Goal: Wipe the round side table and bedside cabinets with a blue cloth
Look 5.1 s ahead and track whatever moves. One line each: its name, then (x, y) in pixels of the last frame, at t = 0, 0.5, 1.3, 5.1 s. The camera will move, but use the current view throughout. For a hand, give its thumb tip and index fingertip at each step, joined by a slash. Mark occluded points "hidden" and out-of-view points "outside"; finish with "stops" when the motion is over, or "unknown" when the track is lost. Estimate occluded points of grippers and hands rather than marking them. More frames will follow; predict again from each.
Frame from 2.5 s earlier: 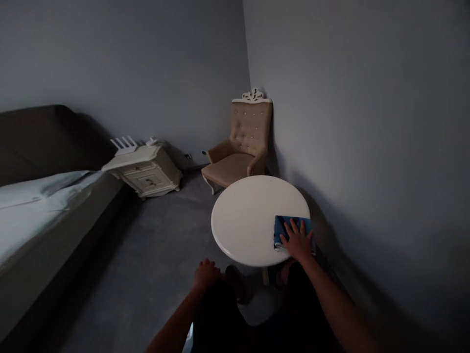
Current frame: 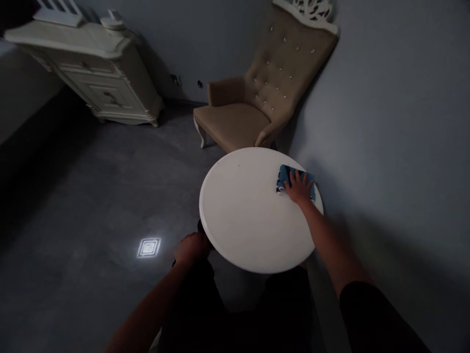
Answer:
blue cloth: (295, 182) (289, 260) (286, 162) (269, 159)
left hand: (206, 236)/(203, 243) (206, 249)/(202, 252) (200, 238)/(199, 245) (196, 235)/(194, 243)
right hand: (285, 181)/(291, 172) (272, 261)/(277, 238) (275, 158)/(283, 152) (256, 154)/(264, 148)

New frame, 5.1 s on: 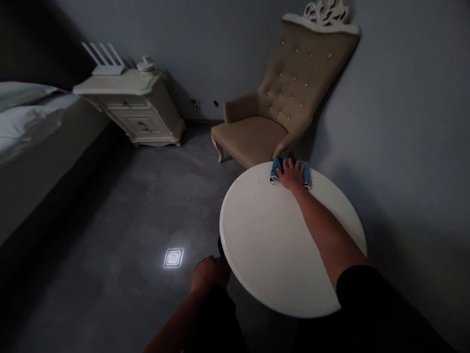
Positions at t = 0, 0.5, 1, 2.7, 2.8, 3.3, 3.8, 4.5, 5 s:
blue cloth: (291, 173) (282, 287) (277, 220) (266, 201) (266, 191) (258, 176) (248, 275) (253, 174) (236, 202)
left hand: (218, 260)/(216, 268) (220, 274)/(216, 279) (217, 268)/(214, 276) (215, 266)/(213, 274) (215, 264)/(212, 273) (212, 262)/(211, 269) unknown
right hand: (277, 169)/(284, 161) (261, 284)/(267, 257) (260, 220)/(267, 203) (249, 203)/(257, 188) (250, 191)/(258, 178) (243, 172)/(252, 164) (223, 281)/(233, 250) (239, 172)/(247, 163) (219, 206)/(224, 191)

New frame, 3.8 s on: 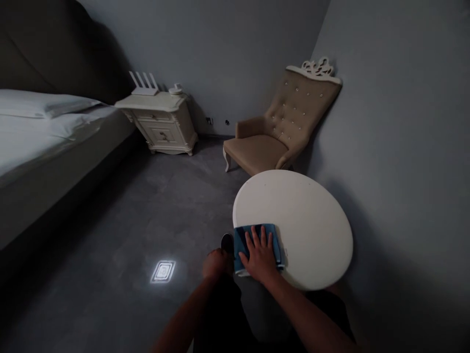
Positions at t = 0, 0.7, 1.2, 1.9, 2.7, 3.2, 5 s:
blue cloth: (258, 248) (261, 177) (248, 195) (244, 213) (317, 183) (340, 236) hidden
right hand: (239, 250)/(246, 230) (250, 173)/(257, 168) (235, 197)/(239, 187) (230, 216)/(233, 204) (312, 177)/(317, 179) (331, 244)/(344, 234) unknown

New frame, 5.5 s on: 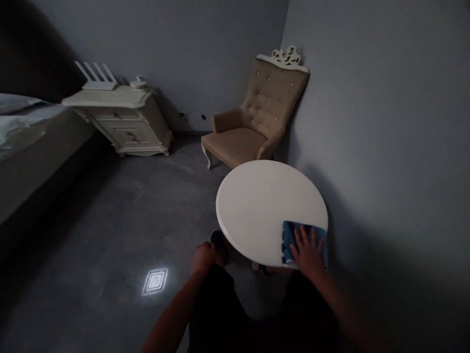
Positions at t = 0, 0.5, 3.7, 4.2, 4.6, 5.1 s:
blue cloth: (304, 244) (233, 229) (311, 226) (294, 170) (302, 191) (310, 225)
right hand: (292, 244)/(293, 230) (218, 239)/(219, 220) (298, 226)/(300, 214) (285, 167)/(290, 162) (292, 190)/(295, 182) (298, 225)/(299, 211)

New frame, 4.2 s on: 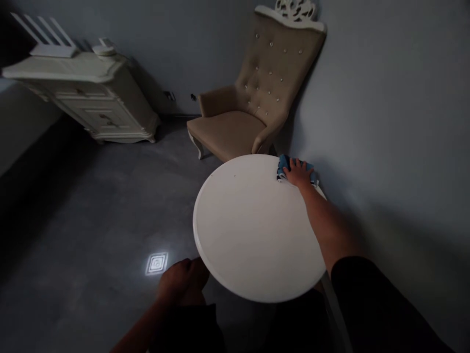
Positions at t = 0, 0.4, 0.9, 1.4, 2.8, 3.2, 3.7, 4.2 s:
blue cloth: (296, 171) (305, 200) (313, 249) (293, 168) (279, 166) (281, 203) (267, 261) (264, 163)
right hand: (284, 167)/(291, 159) (291, 199)/(296, 187) (296, 248)/(299, 228) (281, 166)/(288, 159) (267, 163)/(274, 155) (268, 203)/(272, 189) (252, 264)/(252, 241) (252, 161)/(258, 153)

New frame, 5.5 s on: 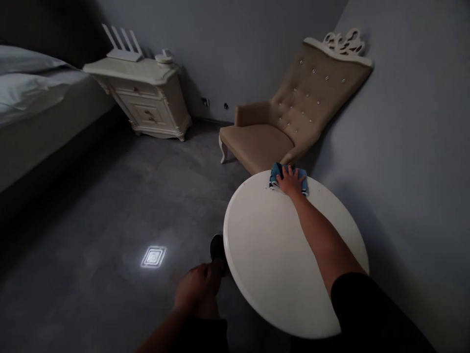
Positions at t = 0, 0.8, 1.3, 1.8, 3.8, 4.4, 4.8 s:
blue cloth: (289, 178) (273, 289) (279, 179) (274, 209) (234, 207) (313, 181) (315, 230)
left hand: (213, 266)/(212, 278) (215, 277)/(213, 285) (210, 266)/(209, 279) (212, 270)/(211, 278) (207, 273)/(208, 281) (210, 265)/(211, 275) (220, 271)/(217, 278)
right hand: (278, 174)/(284, 167) (255, 291)/(256, 262) (266, 175)/(272, 167) (259, 209)/(266, 195) (214, 209)/(220, 204) (307, 173)/(311, 173) unknown

